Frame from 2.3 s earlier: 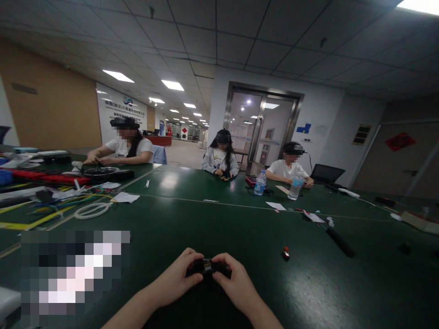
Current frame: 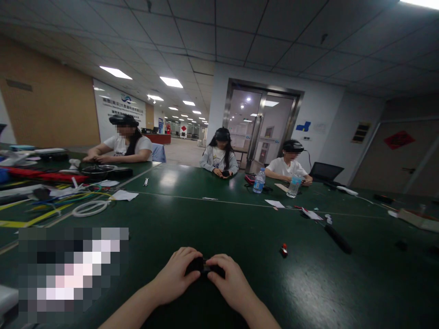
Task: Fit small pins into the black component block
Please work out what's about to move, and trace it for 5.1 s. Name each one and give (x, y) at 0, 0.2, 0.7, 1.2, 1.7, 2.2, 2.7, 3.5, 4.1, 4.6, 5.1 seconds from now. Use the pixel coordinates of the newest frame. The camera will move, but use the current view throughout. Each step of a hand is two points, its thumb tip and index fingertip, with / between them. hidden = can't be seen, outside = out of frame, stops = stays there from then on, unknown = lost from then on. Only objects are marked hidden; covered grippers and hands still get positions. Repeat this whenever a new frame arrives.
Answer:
small metal pin piece: (205, 268) (205, 267) (206, 267) (205, 267) (206, 268) (207, 267) (218, 248) (237, 240) (246, 240) (243, 242) (241, 244)
right hand: (211, 275)/(205, 264) (212, 275)/(205, 264) (211, 276)/(205, 265) (211, 277)/(206, 264) (210, 277)/(206, 267) (211, 275)/(206, 266) (220, 254)/(218, 244) (239, 240)/(240, 234) (249, 239)/(247, 238) (246, 241)/(245, 239) (245, 241)/(243, 241)

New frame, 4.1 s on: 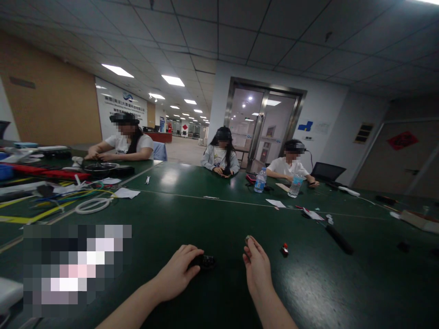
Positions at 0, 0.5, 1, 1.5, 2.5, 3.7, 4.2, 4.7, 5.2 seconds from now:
small metal pin piece: (247, 239) (244, 241) (242, 243) (241, 241) (208, 260) stops
left hand: (198, 267)/(205, 253) (198, 268)/(205, 253) (198, 268)/(205, 253) (199, 268)/(205, 254) (198, 269)/(205, 254) (195, 264)/(199, 246) (156, 223)/(148, 220) (195, 245)/(191, 234) (198, 271)/(202, 248)
right hand: (250, 238)/(248, 237) (247, 240)/(246, 238) (246, 240)/(244, 240) (244, 239)/(243, 239) (211, 268)/(207, 259) (210, 274)/(207, 263) (211, 272)/(208, 263) (211, 272)/(208, 263) (212, 273)/(208, 256)

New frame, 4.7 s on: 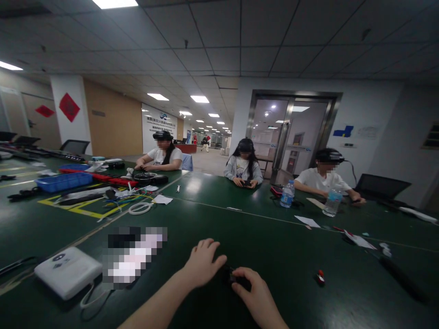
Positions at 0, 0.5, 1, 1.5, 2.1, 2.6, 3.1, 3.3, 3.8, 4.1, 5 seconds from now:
black component block: (234, 278) (230, 277) (228, 276) (228, 277) (228, 277) (228, 277) (227, 276) (228, 276) (230, 270) (229, 270) (228, 274)
small metal pin piece: (232, 276) (232, 276) (230, 276) (231, 276) (231, 276) (231, 276) (230, 275) (231, 275) (233, 267) (232, 267) (233, 273)
left hand: (221, 255)/(217, 244) (223, 282)/(227, 260) (224, 282)/(229, 269) (223, 281)/(229, 269) (225, 282)/(228, 271) (225, 281)/(228, 273) (223, 280)/(226, 274) (223, 279)/(226, 274) (227, 273)/(230, 265) (229, 275)/(232, 267) (231, 282)/(232, 271)
right hand: (236, 285)/(233, 275) (237, 286)/(233, 268) (236, 286)/(231, 271) (237, 287)/(231, 273) (237, 286)/(231, 273) (238, 286)/(231, 273) (237, 287)/(231, 272) (237, 286)/(232, 271) (238, 278)/(233, 265) (237, 278)/(232, 264) (237, 282)/(232, 273)

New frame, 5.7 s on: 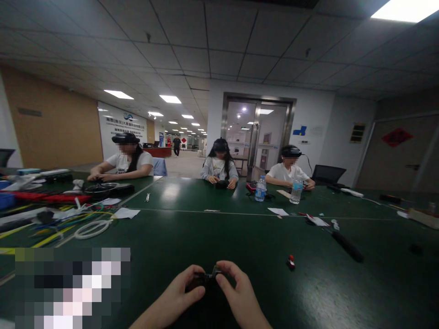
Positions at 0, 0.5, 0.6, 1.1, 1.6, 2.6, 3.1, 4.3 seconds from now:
small metal pin piece: (215, 271) (228, 259) (230, 259) (244, 255) (251, 253) (263, 252) (261, 250) (211, 280)
right hand: (219, 275)/(216, 264) (231, 261)/(230, 251) (233, 260)/(232, 251) (247, 255)/(246, 249) (254, 252)/(253, 248) (263, 251)/(266, 249) (262, 252)/(266, 249) (215, 285)/(211, 278)

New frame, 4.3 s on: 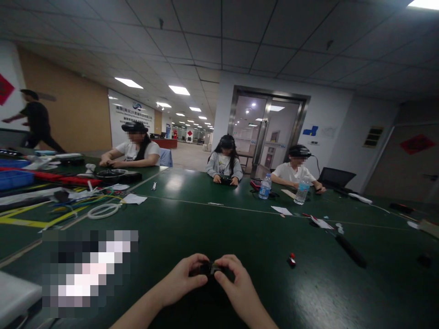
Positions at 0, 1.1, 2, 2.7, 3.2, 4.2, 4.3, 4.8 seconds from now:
left hand: (209, 281)/(212, 266) (206, 273)/(209, 260) (208, 273)/(211, 261) (207, 275)/(210, 252) (207, 276)/(210, 260) (207, 276)/(210, 259) (207, 277)/(210, 260) (208, 281)/(211, 262)
right hand: (218, 272)/(214, 266) (216, 275)/(215, 256) (216, 273)/(214, 258) (216, 273)/(213, 259) (217, 275)/(215, 257) (215, 278)/(211, 262) (215, 278)/(211, 264) (214, 280)/(210, 270)

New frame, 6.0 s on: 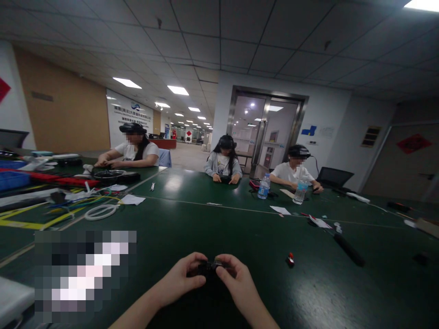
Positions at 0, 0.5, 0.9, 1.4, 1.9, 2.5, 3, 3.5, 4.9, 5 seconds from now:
small metal pin piece: (215, 264) (228, 252) (236, 248) (243, 248) (249, 247) (250, 246) (254, 245) (256, 247) (228, 250) (222, 257)
right hand: (217, 267)/(214, 260) (230, 253)/(228, 246) (238, 249)/(237, 243) (247, 247)/(244, 243) (254, 245)/(253, 241) (253, 247)/(255, 244) (257, 248)/(258, 244) (258, 249)/(261, 246) (230, 254)/(230, 247) (224, 259)/(223, 251)

